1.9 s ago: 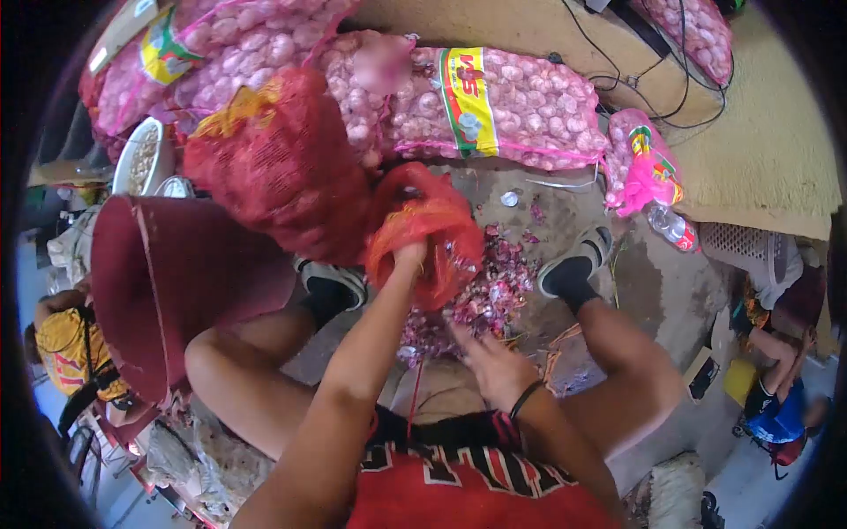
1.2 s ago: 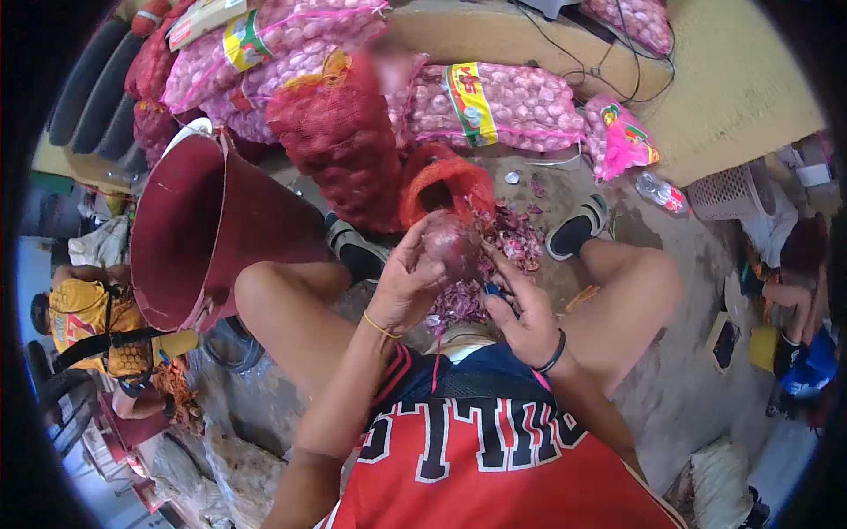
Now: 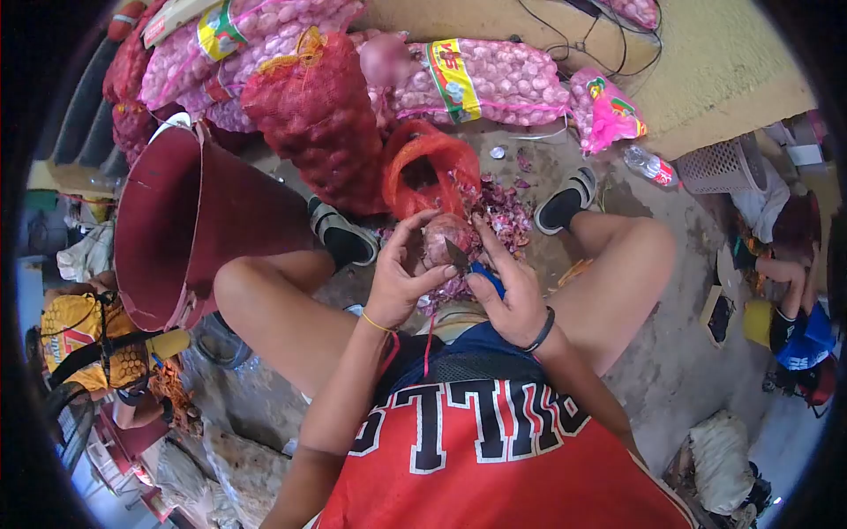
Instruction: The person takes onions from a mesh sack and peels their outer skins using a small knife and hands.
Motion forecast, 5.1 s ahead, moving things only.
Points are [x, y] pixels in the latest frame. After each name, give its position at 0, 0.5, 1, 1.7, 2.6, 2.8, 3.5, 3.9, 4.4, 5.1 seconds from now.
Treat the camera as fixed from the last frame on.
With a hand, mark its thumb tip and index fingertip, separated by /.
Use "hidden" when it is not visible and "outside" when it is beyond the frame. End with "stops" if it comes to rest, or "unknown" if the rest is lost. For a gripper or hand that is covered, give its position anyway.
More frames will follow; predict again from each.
large red onion: [446, 241] [440, 246] [440, 251] [445, 260] [429, 254] [429, 247] [426, 251] [428, 253] [434, 255] [436, 251]
small blue-handled knife: [478, 271] [485, 271] [473, 275] [481, 265] [520, 263] [508, 250] [462, 264] [502, 267] [472, 263] [476, 258]
left hand: [455, 272]/[435, 211] [455, 273]/[426, 212] [445, 279]/[428, 223] [437, 262]/[443, 234] [413, 260]/[424, 217] [425, 254]/[426, 215] [444, 269]/[428, 225] [422, 266]/[421, 217] [436, 272]/[427, 222] [448, 269]/[436, 220]
right hand: [472, 278]/[486, 214] [480, 283]/[481, 235] [469, 287]/[469, 231] [476, 273]/[470, 240] [520, 236]/[509, 214] [495, 260]/[499, 221] [466, 272]/[459, 228] [498, 255]/[491, 219] [473, 273]/[464, 234] [478, 269]/[469, 234]

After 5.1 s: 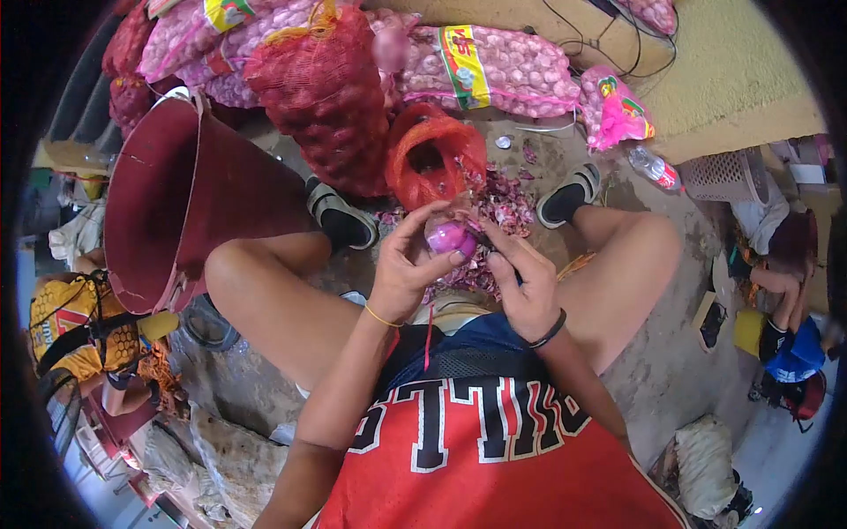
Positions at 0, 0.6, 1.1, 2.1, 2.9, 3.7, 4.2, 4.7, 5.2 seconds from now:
large red onion: [450, 238] [446, 237] [444, 217] [446, 231] [447, 233] [448, 243] [438, 226] stops
small blue-handled knife: [492, 249] [519, 243] [495, 268] [477, 243] [530, 244] [523, 243] [517, 248] [494, 260] [480, 250]
left hand: [463, 259]/[451, 205] [447, 251]/[436, 203] [433, 222]/[440, 202] [434, 221]/[455, 209] [456, 248]/[441, 202] [461, 265]/[454, 219] [448, 247]/[440, 209] [444, 234]/[442, 207] [449, 240]/[449, 208]
right hand: [494, 261]/[486, 223] [512, 244]/[508, 213] [492, 261]/[490, 216] [483, 256]/[477, 217] [521, 246]/[534, 198] [509, 243]/[522, 198] [511, 261]/[511, 218] [491, 268]/[491, 218] [483, 268]/[477, 220]

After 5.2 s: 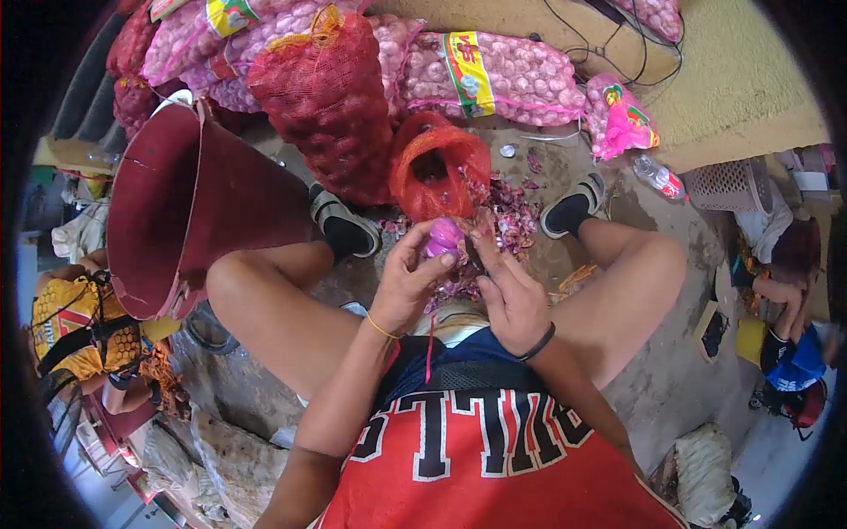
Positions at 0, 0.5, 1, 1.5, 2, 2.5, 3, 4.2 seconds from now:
large red onion: [445, 239] [453, 241] [447, 246] [451, 246] [449, 252] [448, 245] [449, 258] [448, 253]
small blue-handled knife: [482, 268] [505, 272] [494, 284] [486, 277] [484, 278] [489, 274] [500, 287] [492, 275]
left hand: [451, 259]/[451, 226] [450, 265]/[445, 216] [451, 275]/[438, 218] [462, 275]/[437, 223] [469, 281]/[451, 226] [464, 273]/[449, 218] [440, 276]/[458, 229] [460, 280]/[446, 223]
right hand: [485, 287]/[480, 238] [498, 285]/[505, 232] [487, 296]/[491, 236] [481, 292]/[483, 236] [482, 282]/[478, 239] [491, 286]/[479, 244] [500, 290]/[481, 254] [489, 284]/[481, 240]

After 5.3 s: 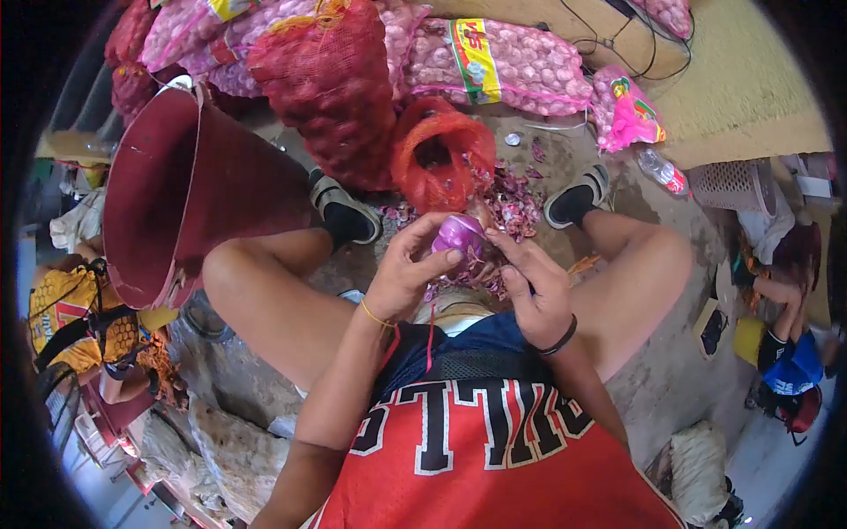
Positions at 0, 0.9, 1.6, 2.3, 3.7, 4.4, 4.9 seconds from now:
large red onion: [458, 239] [451, 235] [461, 233] [454, 231] [459, 224] [442, 221] [461, 233]
small blue-handled knife: [511, 266] [505, 270] [538, 260] [508, 256] [501, 267] [508, 273] [503, 292]
left hand: [459, 257]/[461, 221] [466, 266]/[447, 205] [471, 254]/[455, 203] [454, 245]/[447, 199] [453, 235]/[450, 200] [439, 233]/[439, 195] [463, 266]/[444, 224]
right hand: [506, 272]/[496, 234] [496, 279]/[508, 215] [538, 252]/[534, 210] [504, 263]/[499, 221] [493, 273]/[497, 218] [507, 282]/[495, 235] [501, 288]/[492, 242]

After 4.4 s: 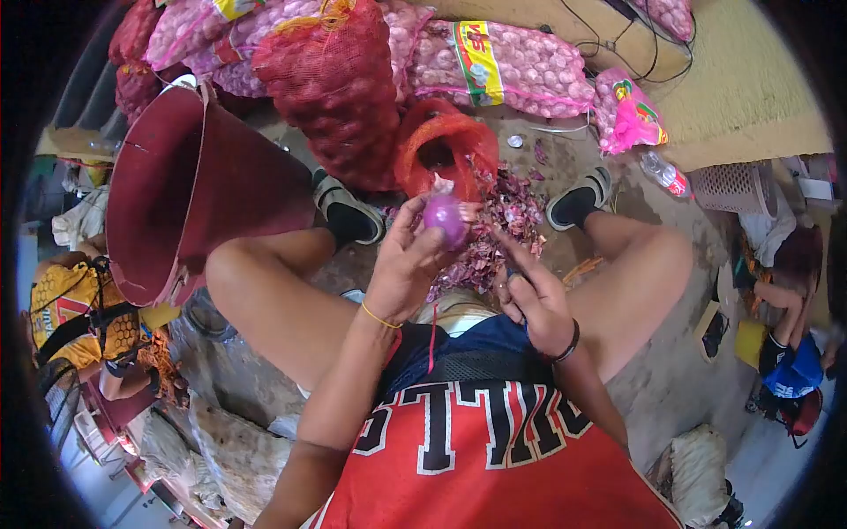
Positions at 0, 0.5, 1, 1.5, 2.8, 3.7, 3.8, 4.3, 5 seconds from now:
large red onion: [446, 220] [465, 231] [457, 231] [459, 237] [405, 214] hidden hidden hidden hidden
small blue-handled knife: [511, 271] [506, 290] [508, 279] [508, 277] [523, 267] [513, 236] [514, 225] [511, 218] [524, 182]
left hand: [443, 230]/[443, 194] [466, 264]/[448, 222] [467, 265]/[437, 200] [446, 240]/[457, 207] [421, 238]/[404, 195] [444, 153]/[439, 145] [444, 153]/[439, 144] [448, 152]/[443, 142] [460, 162]/[453, 141]
right hand: [510, 280]/[498, 234] [504, 286]/[495, 241] [497, 287]/[498, 229] [497, 286]/[495, 234] [513, 270]/[524, 212] [507, 243]/[510, 218] [508, 230]/[509, 210] [507, 225]/[508, 207] [523, 187]/[521, 156]

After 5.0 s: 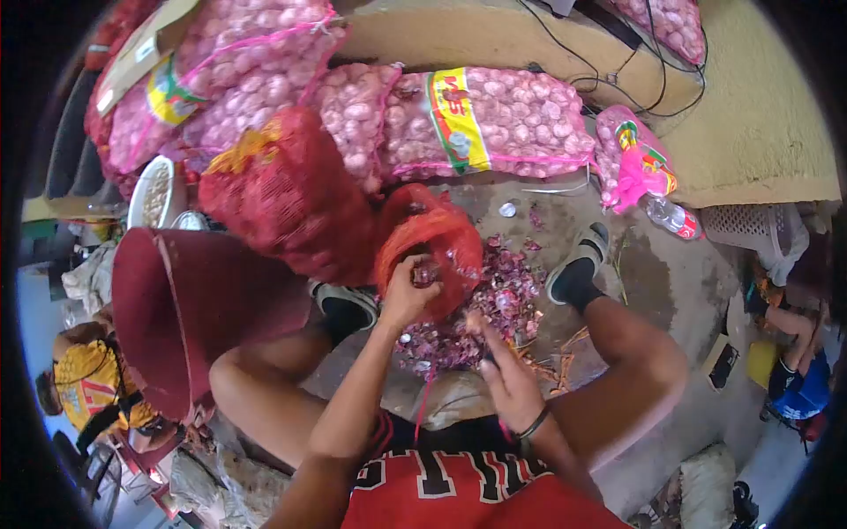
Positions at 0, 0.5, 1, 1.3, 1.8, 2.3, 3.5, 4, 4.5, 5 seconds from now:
small dark red onion: [425, 275] [416, 402] [407, 417] [417, 417] [426, 418] [407, 409] [418, 424] [417, 425] [430, 427] [428, 421]
small blue-handled knife: [488, 357] [491, 421] [475, 416] [459, 426] [474, 418] [476, 444] [453, 458] [485, 432] [464, 447] [481, 433]
left hand: [436, 287]/[428, 259] [429, 426]/[422, 372] [420, 436]/[410, 395] [435, 435]/[428, 402] [438, 433]/[430, 409] [422, 427]/[420, 390] [427, 444]/[416, 402] [418, 446]/[410, 396] [443, 445]/[419, 408] [434, 440]/[416, 396]
right hand: [487, 363]/[488, 322] [489, 425]/[496, 390] [467, 432]/[473, 389] [449, 443]/[460, 396] [460, 427]/[457, 395] [477, 441]/[462, 402] [446, 463]/[445, 428] [480, 443]/[483, 401] [451, 452]/[478, 405] [469, 445]/[478, 402]

